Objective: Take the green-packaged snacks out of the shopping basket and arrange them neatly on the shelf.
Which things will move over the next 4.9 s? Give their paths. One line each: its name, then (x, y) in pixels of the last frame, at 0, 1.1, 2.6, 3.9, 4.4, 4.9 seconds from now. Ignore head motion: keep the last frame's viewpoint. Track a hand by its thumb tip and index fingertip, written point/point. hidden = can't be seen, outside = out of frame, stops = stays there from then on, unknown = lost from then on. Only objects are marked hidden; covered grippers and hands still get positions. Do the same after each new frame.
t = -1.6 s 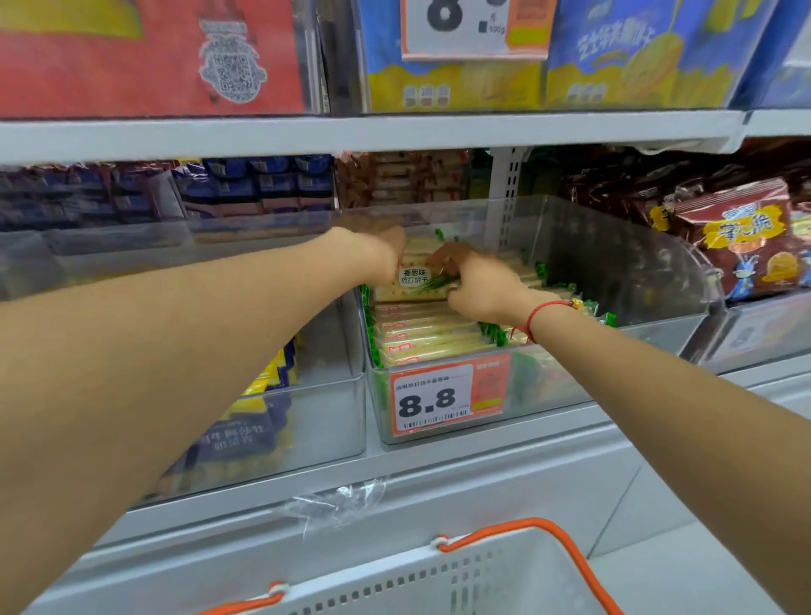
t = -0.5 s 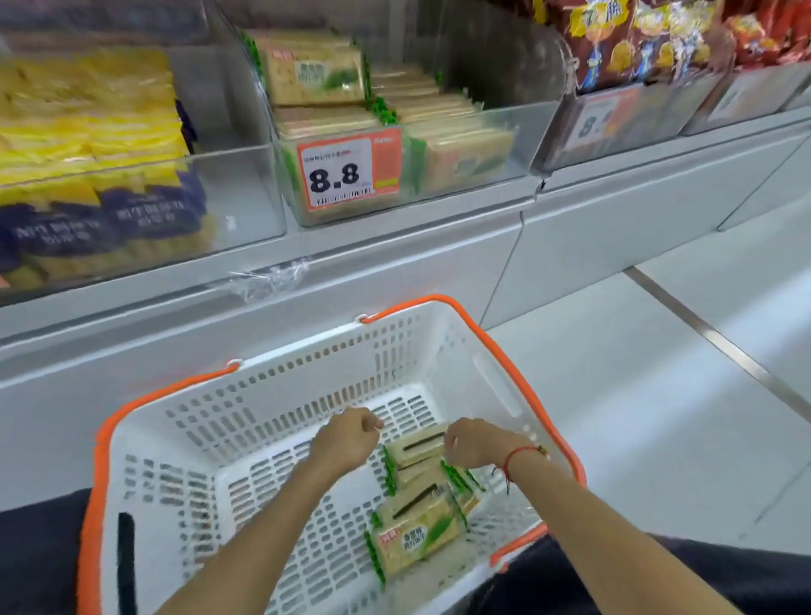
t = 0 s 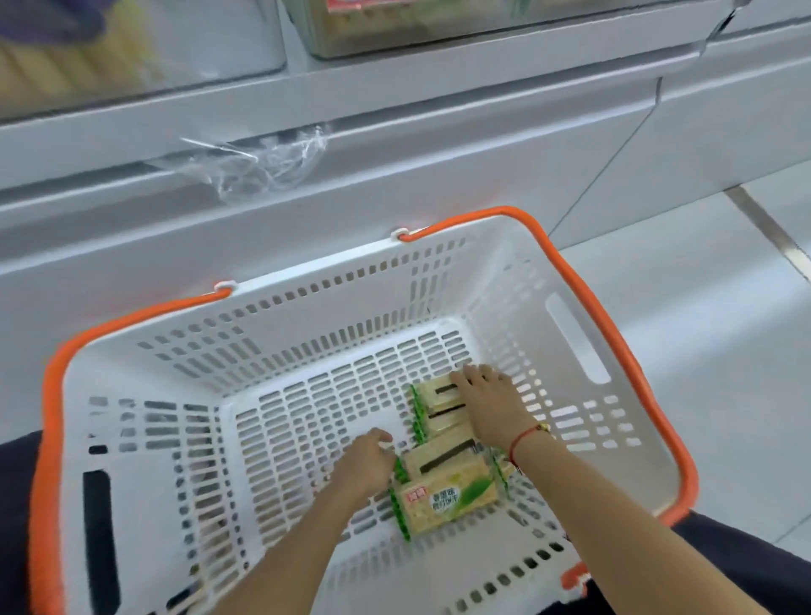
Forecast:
stack of green-edged cracker packs: (437, 453) (353, 387) (331, 390) hidden outside outside
green-edged cracker pack: (447, 496) (447, 496) (393, 518) hidden hidden hidden
left hand: (391, 445)/(388, 434) (329, 381)/(323, 377) (275, 390)/(304, 389) unknown
right hand: (480, 401)/(455, 367) (478, 414)/(465, 398) (424, 498)/(402, 476) outside outside outside

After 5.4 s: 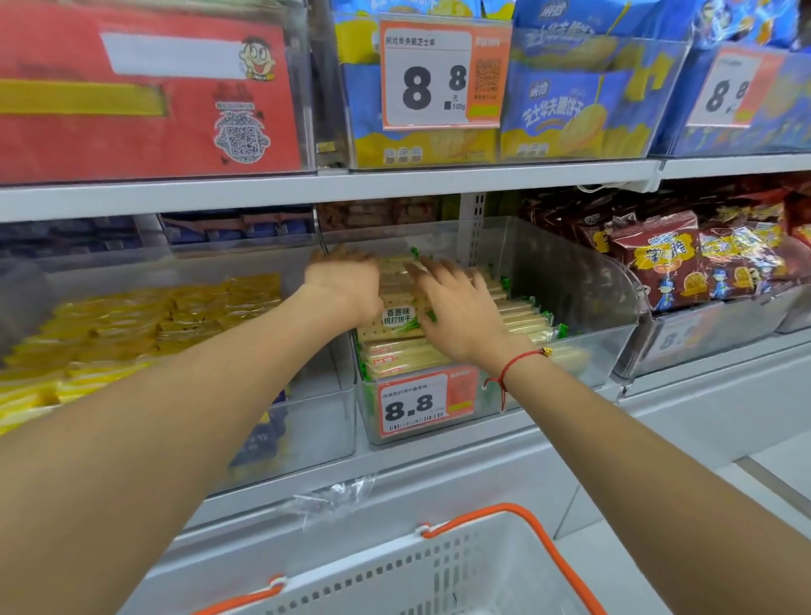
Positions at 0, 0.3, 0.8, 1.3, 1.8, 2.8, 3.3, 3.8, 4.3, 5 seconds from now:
bunch of green-edged cracker packs: outside outside outside outside outside outside outside outside (503, 341) (441, 323)
green-edged cracker pack: hidden hidden hidden hidden hidden outside outside (504, 520) (532, 278) (454, 302)
left hand: (379, 291)/(373, 268) (416, 330)/(429, 313) outside outside outside outside outside (421, 552)/(389, 498) (479, 312)/(413, 241) (414, 303)/(385, 266)
right hand: (421, 308)/(408, 259) (473, 356)/(469, 316) outside outside outside outside outside (532, 548)/(519, 490) (557, 305)/(525, 290) (469, 317)/(464, 270)

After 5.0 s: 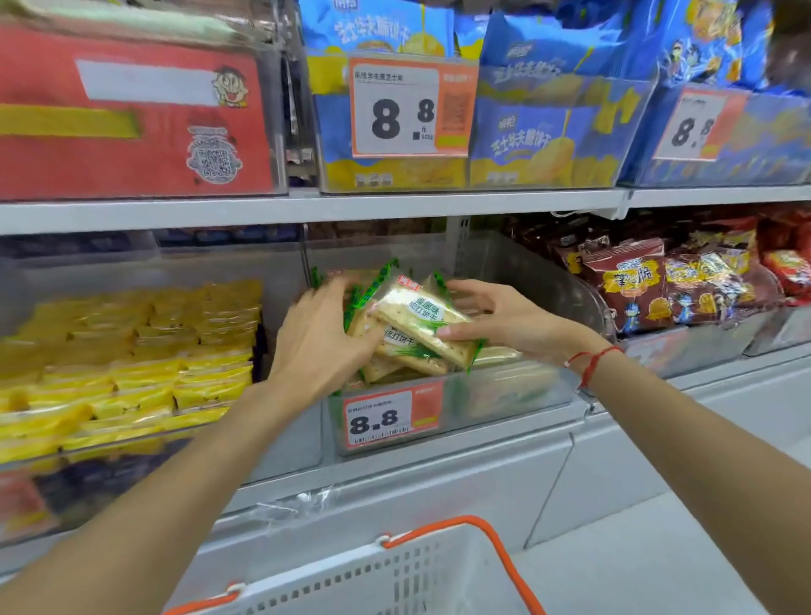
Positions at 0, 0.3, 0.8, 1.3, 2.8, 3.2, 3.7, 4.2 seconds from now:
bunch of green-edged cracker packs: (403, 342) (400, 305) (402, 330) (399, 330) (392, 332) (391, 334) (397, 335) (402, 338)
green-edged cracker pack: (424, 318) (416, 339) (406, 357) (397, 353) (395, 362) (396, 364) (398, 357) (403, 361)
left hand: (384, 318)/(359, 280) (375, 307)/(387, 295) (389, 325)/(385, 306) (369, 354)/(387, 296) (392, 364)/(358, 297) (389, 366)/(349, 306) (394, 366)/(373, 302) (388, 362)/(381, 306)
right hand: (438, 334)/(438, 286) (427, 358)/(425, 259) (423, 376)/(425, 294) (420, 369)/(401, 294) (392, 298)/(376, 286) (374, 285)/(364, 272) (419, 320)/(407, 277) (413, 376)/(402, 311)

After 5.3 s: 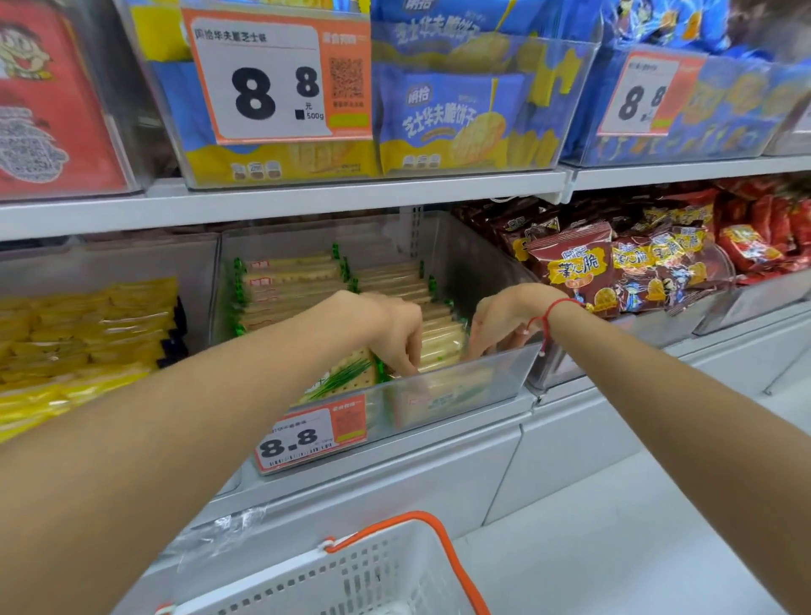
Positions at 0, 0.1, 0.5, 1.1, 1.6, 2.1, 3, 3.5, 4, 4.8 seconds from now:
left hand: (427, 381)/(417, 369) (424, 376)/(415, 367) (420, 366)/(405, 330) (363, 315)/(391, 301) outside outside (36, 379)/(56, 348) unknown
right hand: (461, 365)/(477, 359) (454, 363)/(471, 352) (432, 341)/(428, 299) (438, 334)/(420, 330) (191, 395)/(153, 387) (31, 431)/(76, 370) (108, 358)/(132, 348) unknown

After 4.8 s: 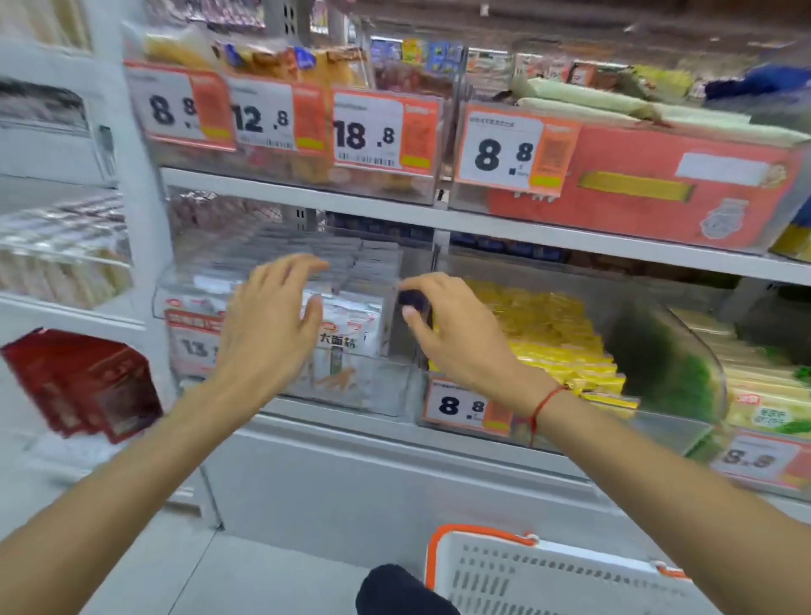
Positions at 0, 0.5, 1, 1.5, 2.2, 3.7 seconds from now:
left hand: (315, 290)/(322, 257) (285, 305)/(278, 295) (254, 270)/(263, 258) (283, 271)/(286, 271) (304, 296)/(289, 276) (238, 302)/(237, 297)
right hand: (405, 305)/(402, 279) (330, 336)/(322, 301) (287, 305)/(292, 273) (290, 334)/(304, 279) (330, 333)/(327, 285) (290, 305)/(296, 305)

